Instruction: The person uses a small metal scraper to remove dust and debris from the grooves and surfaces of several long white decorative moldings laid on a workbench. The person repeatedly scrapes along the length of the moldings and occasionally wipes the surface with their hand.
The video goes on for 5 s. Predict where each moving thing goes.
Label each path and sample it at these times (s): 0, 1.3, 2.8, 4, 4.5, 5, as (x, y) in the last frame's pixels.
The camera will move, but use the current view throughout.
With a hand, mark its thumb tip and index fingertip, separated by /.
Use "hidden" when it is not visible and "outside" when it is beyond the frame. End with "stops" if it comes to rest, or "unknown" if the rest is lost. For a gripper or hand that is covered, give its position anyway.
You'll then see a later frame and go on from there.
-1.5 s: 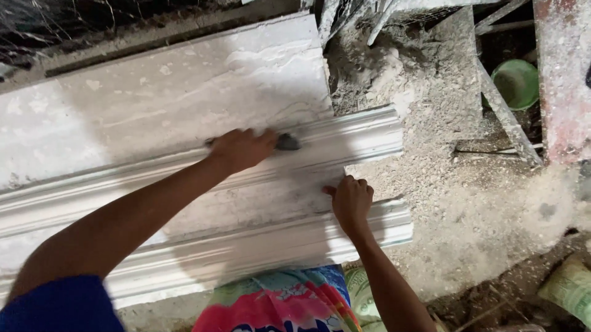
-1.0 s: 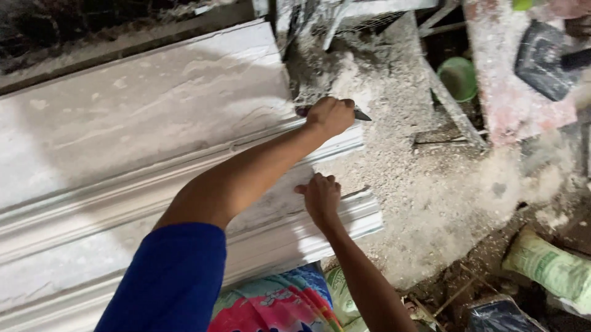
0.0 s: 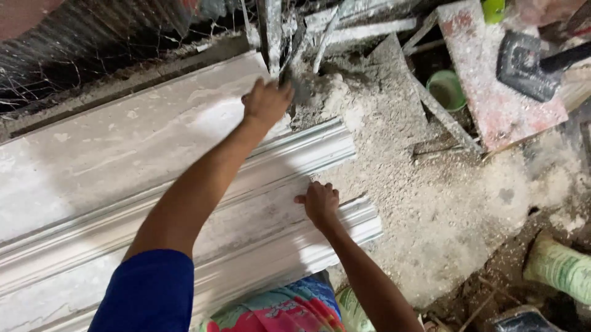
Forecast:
small metal scraper with patterned handle: (282, 92) (285, 276) (376, 160) (369, 135) (407, 114) (340, 104)
left hand: (274, 105)/(276, 100) (262, 290)/(281, 262) (282, 178)/(260, 169) (282, 174)/(261, 167) stops
right hand: (294, 199)/(313, 196) (272, 308)/(290, 272) (382, 173)/(379, 163) (378, 145)/(373, 136) (415, 121)/(411, 117) (338, 109)/(333, 107)

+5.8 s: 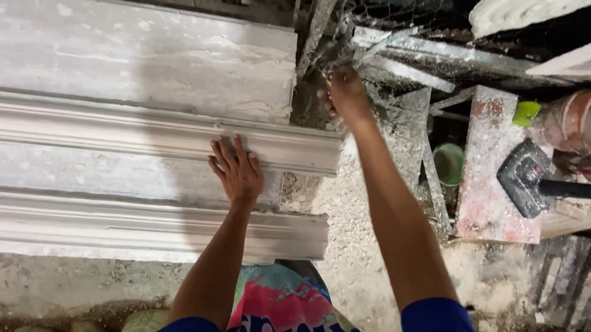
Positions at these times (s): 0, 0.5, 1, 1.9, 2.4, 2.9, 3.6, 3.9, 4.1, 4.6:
small metal scraper with patterned handle: (328, 77) (284, 103) (322, 90) (303, 126) (302, 109) (309, 92) (305, 102) (287, 132) (283, 127) (278, 102)
left hand: (252, 152)/(237, 135) (254, 154)/(239, 136) (253, 153)/(238, 136) (253, 152)/(239, 135) (253, 152)/(238, 135) (253, 151)/(238, 135) (251, 151)/(237, 134) (250, 150)/(236, 134) (251, 156)/(234, 134) (277, 106)/(280, 100)
right hand: (334, 74)/(326, 79) (280, 104)/(277, 104) (316, 93)/(318, 93) (302, 135)/(306, 127) (302, 122)/(305, 114) (310, 101)/(313, 99) (308, 111)/(312, 98) (293, 138)/(294, 128) (286, 131)/(290, 123) (283, 110)/(288, 104)

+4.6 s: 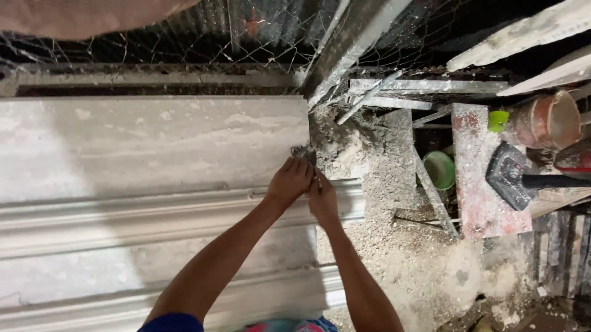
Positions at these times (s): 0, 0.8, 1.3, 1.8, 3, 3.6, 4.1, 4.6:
small metal scraper with patterned handle: (307, 166) (288, 153) (264, 128) (250, 154) (200, 164) (141, 165) (98, 174) (246, 285)
left hand: (305, 169)/(308, 163) (292, 158)/(292, 148) (263, 138)/(264, 131) (249, 156)/(250, 149) (204, 179)/(200, 159) (147, 176)/(143, 159) (104, 196)/(78, 172) (241, 310)/(260, 301)
right hand: (316, 175)/(315, 165) (298, 158)/(295, 152) (272, 139)/(270, 133) (256, 157)/(256, 149) (200, 171)/(199, 156) (138, 166)/(135, 158) (104, 179)/(116, 173) (251, 305)/(252, 288)

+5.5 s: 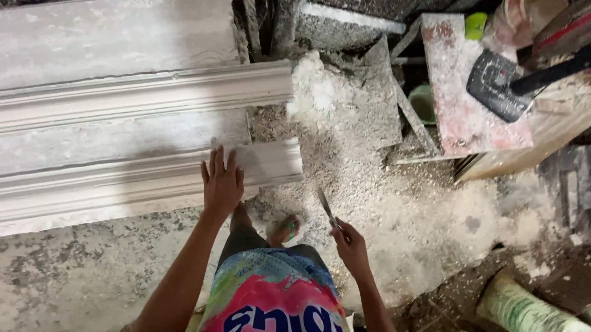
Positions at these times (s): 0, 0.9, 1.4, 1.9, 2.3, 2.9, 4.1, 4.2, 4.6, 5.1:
small metal scraper with patterned handle: (332, 219) (317, 179) (314, 169) (312, 175) (311, 178) (307, 203) (171, 156) (174, 174) (157, 165) (129, 102)
left hand: (240, 168)/(234, 151) (238, 177)/(229, 158) (242, 187)/(234, 165) (255, 198)/(245, 176) (261, 197)/(251, 173) (298, 206)/(303, 198) (157, 171)/(169, 159) (159, 187)/(174, 173) (142, 180)/(154, 167) (117, 115)/(127, 111)
right hand: (335, 228)/(333, 224) (318, 188)/(319, 182) (316, 172)/(316, 169) (317, 181)/(311, 182) (312, 187)/(309, 186) (307, 214)/(305, 203) (240, 223)/(246, 215) (233, 219)/(240, 212) (226, 209)/(229, 201) (217, 202)/(231, 197)

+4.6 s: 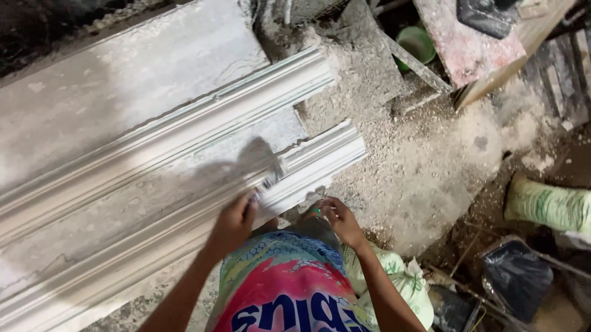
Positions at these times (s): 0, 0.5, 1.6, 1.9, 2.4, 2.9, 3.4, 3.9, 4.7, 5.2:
small metal scraper with patterned handle: (261, 189) (210, 139) (257, 112) (277, 103) (312, 87) (283, 61) (205, 66) (167, 244) outside outside
left hand: (258, 208)/(257, 192) (205, 156)/(211, 149) (254, 125)/(261, 123) (274, 115)/(281, 113) (312, 97)/(317, 94) (284, 68)/(285, 52) (194, 81)/(210, 75) (179, 250)/(163, 239) outside outside
right hand: (327, 206)/(322, 199) (319, 203)/(321, 195) (330, 203)/(331, 197) (334, 203)/(335, 197) (334, 203)/(334, 197) (348, 206)/(346, 199) (351, 202)/(351, 193) (280, 171)/(275, 166) outside outside

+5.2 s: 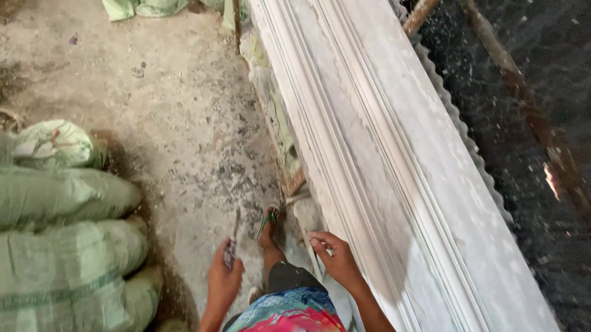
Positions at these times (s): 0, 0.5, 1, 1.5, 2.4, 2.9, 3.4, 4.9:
small metal scraper with patterned handle: (232, 242) (252, 95) outside outside outside outside outside outside
left hand: (236, 261)/(228, 239) (259, 111)/(249, 94) (308, 13)/outside outside outside outside outside outside
right hand: (313, 242)/(310, 236) (334, 87)/(335, 81) (357, 56)/(364, 58) (344, 28)/(354, 24) (339, 31)/(351, 25) (339, 27)/(352, 23) (340, 28)/(354, 23) (320, 47)/(328, 63)

